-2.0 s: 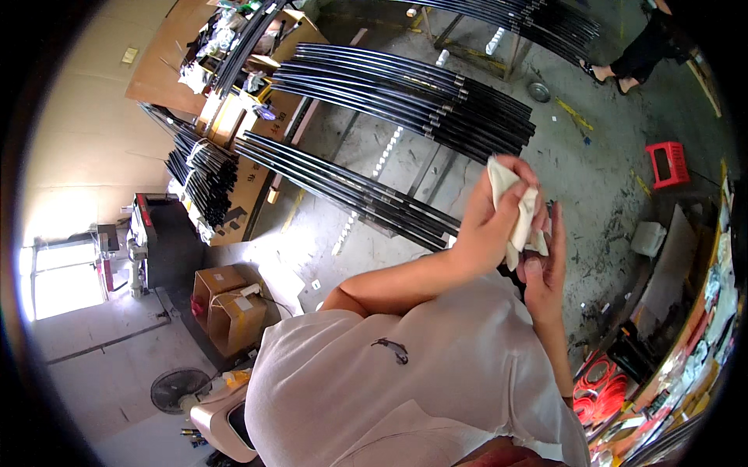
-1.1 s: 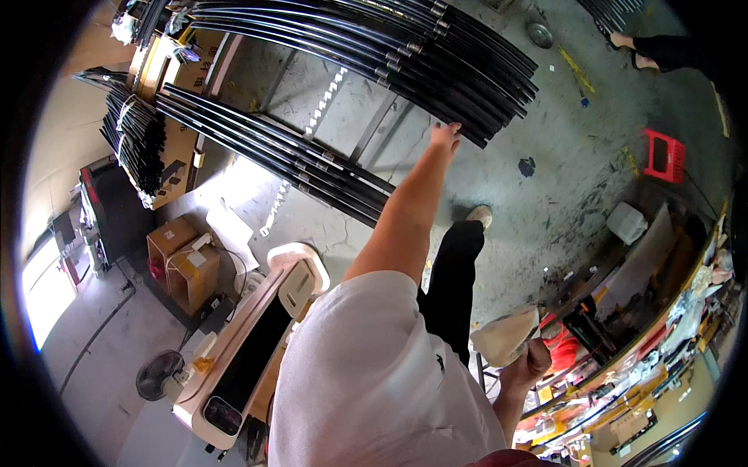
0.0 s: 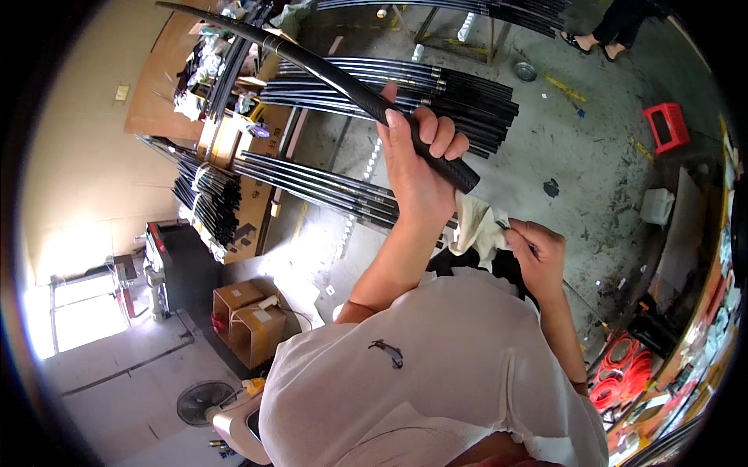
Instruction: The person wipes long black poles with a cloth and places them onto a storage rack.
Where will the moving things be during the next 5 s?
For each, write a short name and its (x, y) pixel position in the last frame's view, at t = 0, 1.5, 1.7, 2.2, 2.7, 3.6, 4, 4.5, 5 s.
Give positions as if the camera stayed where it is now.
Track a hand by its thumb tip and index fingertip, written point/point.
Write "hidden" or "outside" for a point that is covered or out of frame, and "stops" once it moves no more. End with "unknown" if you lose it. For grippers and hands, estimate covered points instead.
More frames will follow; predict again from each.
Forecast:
white cloth: (477, 228) (398, 160) hidden hidden hidden hidden hidden hidden hidden
thin rod with blue tip: (584, 304) (442, 202) (447, 203) (458, 204) (462, 192) (508, 232) (520, 236) (534, 240) hidden
long black pole: (333, 77) (258, 33) (312, 26) (216, 52) (207, 85) (263, 70) (285, 64) (271, 92) (280, 103)
left hand: (386, 115)/(391, 86) (345, 93)/(360, 88) (413, 128)/(424, 123) (286, 67)/(300, 72) (313, 102)/(330, 112) (266, 76)/(289, 75) (356, 107)/(386, 113) (337, 116)/(363, 116) (415, 159)/(438, 166)
right hand: (508, 232)/(510, 225) (487, 254)/(478, 265) (452, 208)/(446, 209) (532, 288)/(527, 304) (523, 256)/(518, 242) (533, 270)/(535, 242) (500, 247)/(505, 215) (541, 257)/(550, 230) (514, 250)/(531, 233)

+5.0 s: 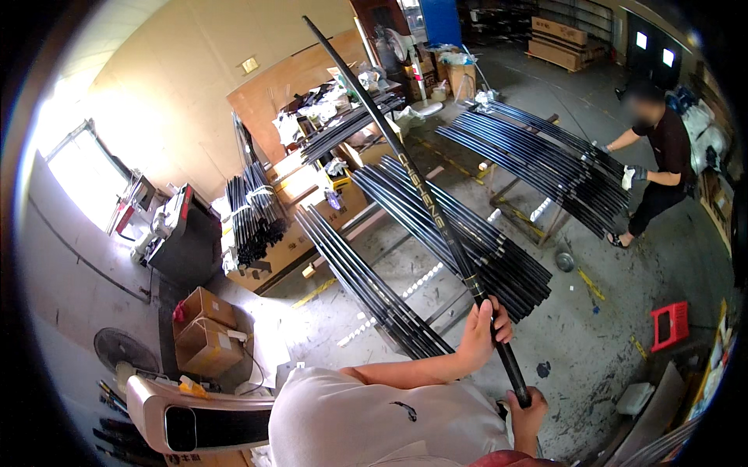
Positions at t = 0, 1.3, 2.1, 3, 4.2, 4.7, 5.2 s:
white cloth: hidden (336, 59) (341, 62) (376, 115) (516, 318) (515, 312) (410, 193)
thin rod with blue tip: hidden hidden hidden outside (515, 397) (530, 395) (507, 351)
long black pole: (435, 212) (451, 244) (437, 282) (490, 287) (540, 218) (544, 237) (446, 193)
left hand: (485, 300)/(496, 312) (421, 203)/(440, 210) (337, 39)/(340, 43) (379, 67)/(384, 74) (549, 277)/(550, 269) (551, 264)/(547, 254) (404, 136)/(404, 144)
right hand: (509, 396)/(527, 386) (536, 443)/(539, 445) outside outside (497, 426)/(510, 427) (518, 399)/(519, 401) (511, 452)/(512, 457)

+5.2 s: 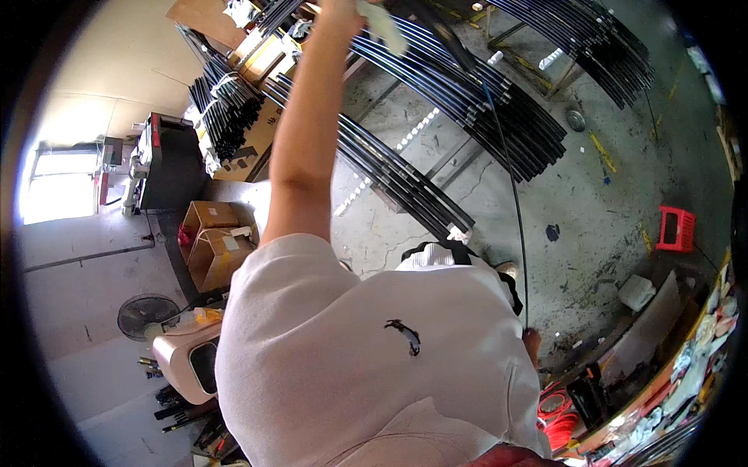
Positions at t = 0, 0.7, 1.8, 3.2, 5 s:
white cloth: (383, 26) (447, 224) (460, 228) (577, 127) (690, 127)
thin rod with blue tip: (518, 210) (648, 278) (626, 329) (638, 307) (649, 232)
long black pole: (435, 26) (359, 143) (379, 133) stops
left hand: outside (439, 189)/(431, 190) (461, 192)/(464, 194) (578, 124)/(577, 122) (694, 111)/(693, 107)
right hand: (521, 328)/(523, 333) (548, 327)/(540, 341) (536, 345)/(525, 354) (600, 306)/(597, 314) (620, 304)/(614, 313)

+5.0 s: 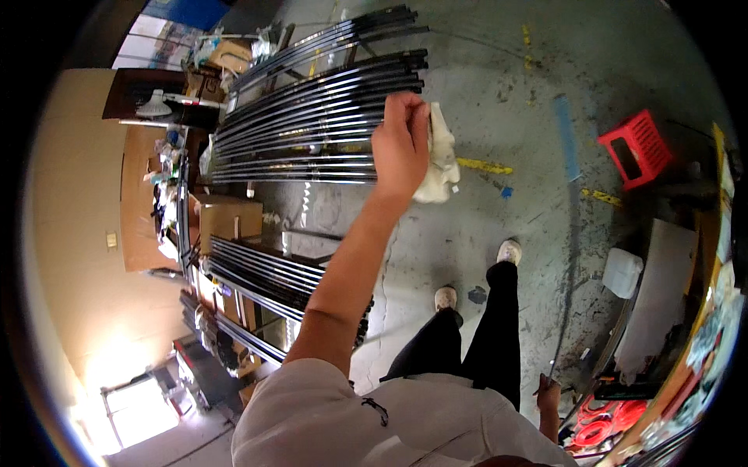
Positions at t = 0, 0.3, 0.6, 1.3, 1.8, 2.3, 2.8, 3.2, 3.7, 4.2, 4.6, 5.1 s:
white cloth: (438, 160) (294, 221) (227, 393) outside outside outside outside (240, 456) outside (313, 459) (366, 458) (368, 448)
thin rod with blue tip: (573, 239) (495, 250) (526, 240) (486, 296) (408, 346) (350, 460) (323, 459) (326, 463) outside outside outside outside
long black pole: (285, 309) (285, 309) (285, 309) (285, 309) (285, 309) (285, 309) (285, 309) (285, 309) (285, 309) (285, 309) (305, 301) (290, 336)
left hand: (424, 107)/(417, 103) (256, 124)/(261, 108) (108, 392)/(95, 351) unknown
right hand: (542, 376)/(539, 386) (505, 388)/(505, 392) (495, 388)/(494, 398) (501, 416)/(505, 417) (468, 431)/(472, 435) outside outside outside outside (314, 466)/(311, 459) outside/(373, 459) (369, 457)/(372, 446)

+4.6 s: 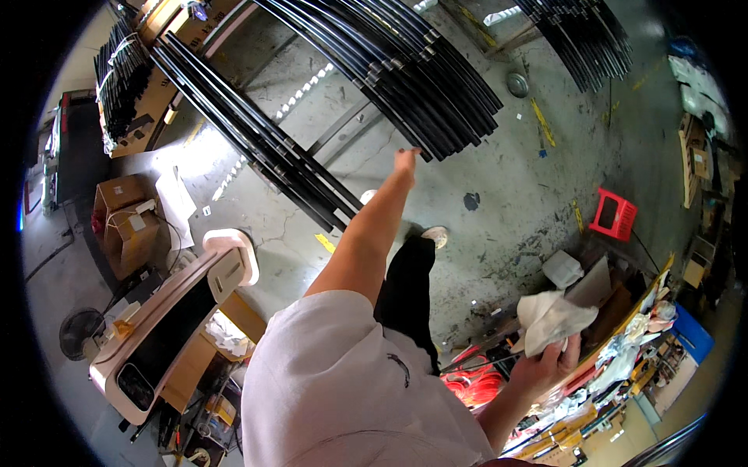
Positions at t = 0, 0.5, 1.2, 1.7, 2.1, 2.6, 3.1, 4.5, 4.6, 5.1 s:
white cloth: (552, 320) (526, 308) (491, 368) (530, 404) (493, 190) hidden hidden hidden hidden hidden
thin rod with blue tip: (485, 363) (487, 362) hidden hidden (480, 288) (464, 403) (445, 253) (486, 324) (476, 314) (454, 327)
long black pole: (345, 72) (324, 91) hidden hidden hidden (650, 29) hidden outside outside outside
left hand: (418, 150)/(403, 150) (387, 140)/(384, 151) unknown
right hand: (556, 337)/(567, 317) (532, 323)/(543, 302) (512, 378)/(527, 350) (538, 409)/(590, 376) (459, 358)/(449, 351) (487, 367)/(508, 332) (466, 400)/(446, 395) (477, 342)/(520, 313) (472, 344)/(510, 314) (454, 349)/(482, 321)

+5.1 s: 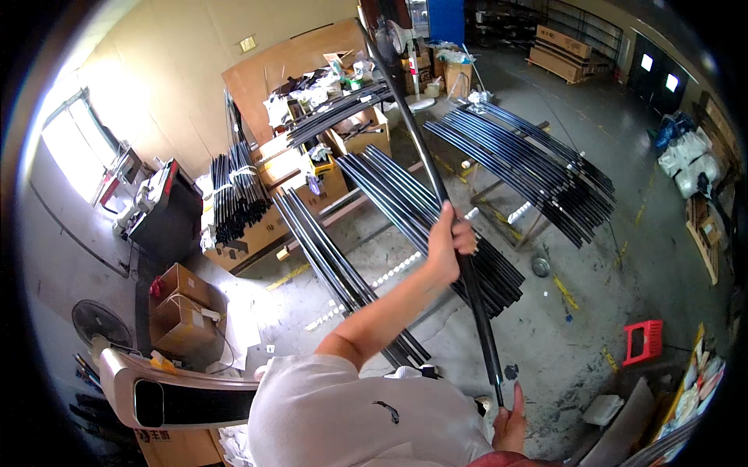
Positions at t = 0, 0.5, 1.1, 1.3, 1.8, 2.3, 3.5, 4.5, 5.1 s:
white cloth: hidden hidden hidden hidden hidden hidden outside (451, 145) (531, 323)
thin rod with blue tip: (500, 397) (504, 403) (511, 417) (514, 421) (514, 424) (514, 427) hidden hidden (508, 386)
long black pole: (442, 195) (429, 192) (440, 226) (441, 219) (448, 227) (442, 212) (433, 190) (579, 238) (539, 214)
left hand: (446, 204)/(456, 220) (430, 194)/(443, 208) (460, 259)/(472, 272) (455, 244)/(467, 258) (472, 284)/(482, 295) (466, 266)/(478, 278) outside/(327, 4) (445, 136)/(441, 130) (550, 328)/(546, 317)
right hand: (501, 414)/(520, 391) (507, 426)/(532, 404) (516, 416)/(529, 404) (513, 429)/(532, 416) (490, 421)/(515, 409) (503, 422)/(521, 411) (509, 439)/(515, 440) (510, 418)/(512, 420) (495, 398)/(511, 391)

